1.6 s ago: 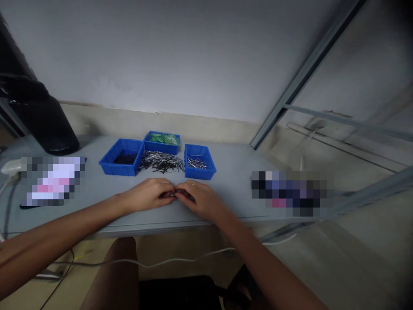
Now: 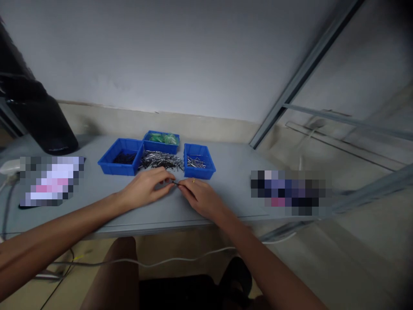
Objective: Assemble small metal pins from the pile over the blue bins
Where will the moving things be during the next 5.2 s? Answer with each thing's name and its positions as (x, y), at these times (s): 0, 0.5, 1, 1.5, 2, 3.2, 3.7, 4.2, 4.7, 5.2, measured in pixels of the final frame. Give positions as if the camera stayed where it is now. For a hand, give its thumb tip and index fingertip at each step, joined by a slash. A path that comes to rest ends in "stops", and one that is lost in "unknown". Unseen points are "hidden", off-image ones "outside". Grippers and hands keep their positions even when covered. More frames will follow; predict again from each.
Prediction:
left hand: (172, 185)/(175, 182) (170, 183)/(172, 182) (170, 182)/(172, 182) (171, 183)/(175, 173) (173, 192)/(174, 191) (167, 178)/(168, 178) (162, 174)/(168, 177) (168, 181)/(170, 185) (172, 188)/(171, 191) (172, 188)/(173, 187)
right hand: (180, 188)/(177, 189) (180, 192)/(175, 186) (181, 191)/(174, 189) (188, 183)/(182, 182) (182, 198)/(176, 195) (178, 192)/(174, 192) (179, 191)/(173, 191) (180, 188)/(174, 181) (179, 191)/(173, 185) (179, 191)/(177, 192)

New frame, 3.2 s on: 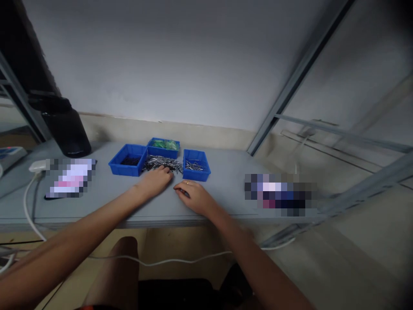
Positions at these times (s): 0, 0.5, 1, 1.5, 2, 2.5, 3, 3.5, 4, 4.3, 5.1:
small dark metal pin: hidden hidden (175, 179) (175, 186) (175, 187) (175, 184) (173, 179) (170, 187) (172, 182) (174, 189) (176, 184)
left hand: (168, 179)/(169, 180) (164, 175)/(169, 178) (169, 180)/(171, 183) (171, 186)/(171, 188) (172, 187)/(173, 186) (173, 184)/(174, 184) (170, 180)/(172, 181) (171, 189)/(173, 189) (173, 185)/(172, 188) (173, 193)/(173, 197) (172, 184)/(174, 185)
right hand: (178, 191)/(174, 192) (178, 190)/(173, 190) (179, 187)/(174, 182) (178, 190)/(173, 185) (179, 190)/(177, 192) (179, 188)/(177, 190) (179, 191)/(173, 185) (179, 194)/(169, 186) (180, 194)/(173, 186) (179, 191)/(171, 186) (181, 187)/(177, 186)

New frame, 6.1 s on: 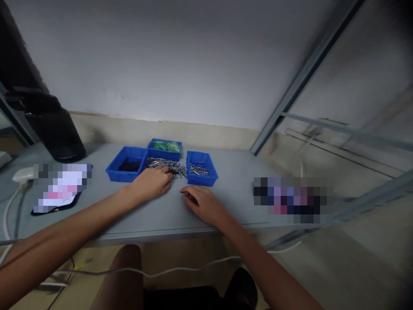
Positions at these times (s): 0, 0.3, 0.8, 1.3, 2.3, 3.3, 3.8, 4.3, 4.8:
left hand: (169, 182)/(167, 185) (166, 179)/(168, 181) (164, 177)/(168, 178) (181, 190)/(186, 185) (181, 194)/(182, 196) (179, 190)/(180, 191) (183, 194)/(184, 194) (181, 191)/(182, 191) (181, 187)/(186, 186)

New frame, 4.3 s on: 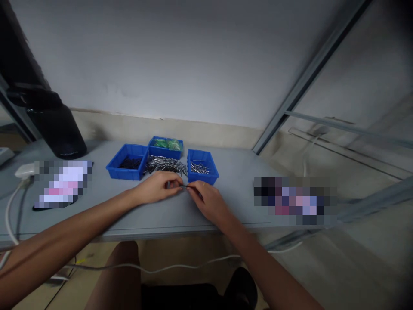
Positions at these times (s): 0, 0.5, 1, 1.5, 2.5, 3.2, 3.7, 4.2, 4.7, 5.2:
left hand: (181, 188)/(182, 188) (182, 185)/(186, 183) (179, 181)/(178, 183) (183, 194)/(182, 192) (181, 186)/(184, 186) (136, 148)/(135, 150) (166, 177)/(165, 180) (165, 175)/(165, 178) (180, 185)/(183, 185) (182, 188)/(183, 186)

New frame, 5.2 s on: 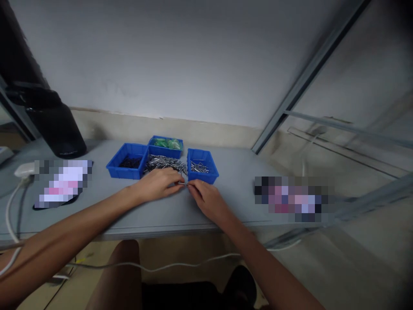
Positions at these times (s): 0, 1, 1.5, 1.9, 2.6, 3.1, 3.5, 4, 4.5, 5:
small silver metal pin: (186, 183) (179, 185) (178, 186) (179, 189) (175, 186) (178, 186) (178, 183) (178, 189) (178, 190) (181, 184)
left hand: (182, 186)/(183, 185) (175, 190)/(176, 191) (174, 193)/(174, 193) (176, 193)/(176, 194) (175, 192)/(168, 195) (177, 193)/(176, 189) (173, 182)/(174, 183) (176, 190)/(178, 189) (177, 194)/(177, 193) (175, 186)/(175, 189)
right hand: (189, 187)/(186, 188) (183, 189)/(180, 187) (182, 188)/(180, 192) (182, 190)/(181, 198) (181, 193)/(176, 187) (183, 190)/(179, 193) (186, 186)/(181, 189) (179, 195)/(177, 197) (182, 191)/(178, 193) (187, 185)/(184, 187)

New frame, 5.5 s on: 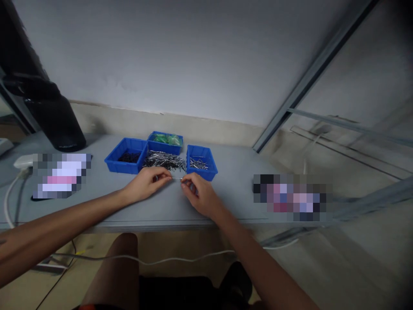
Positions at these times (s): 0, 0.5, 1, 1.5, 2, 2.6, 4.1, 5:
left hand: (171, 178)/(171, 181) (170, 181)/(172, 178) (162, 178)/(165, 174) (162, 173)/(163, 173) (161, 169)/(160, 172) (174, 181)/(174, 182) (178, 184)/(181, 183) (176, 184)/(176, 183)
right hand: (185, 185)/(181, 183) (194, 172)/(200, 155) (181, 189)/(176, 187) (180, 189)/(176, 188) (179, 189)/(176, 189) (182, 184)/(180, 184) (182, 185)/(179, 187) (186, 188)/(175, 183)

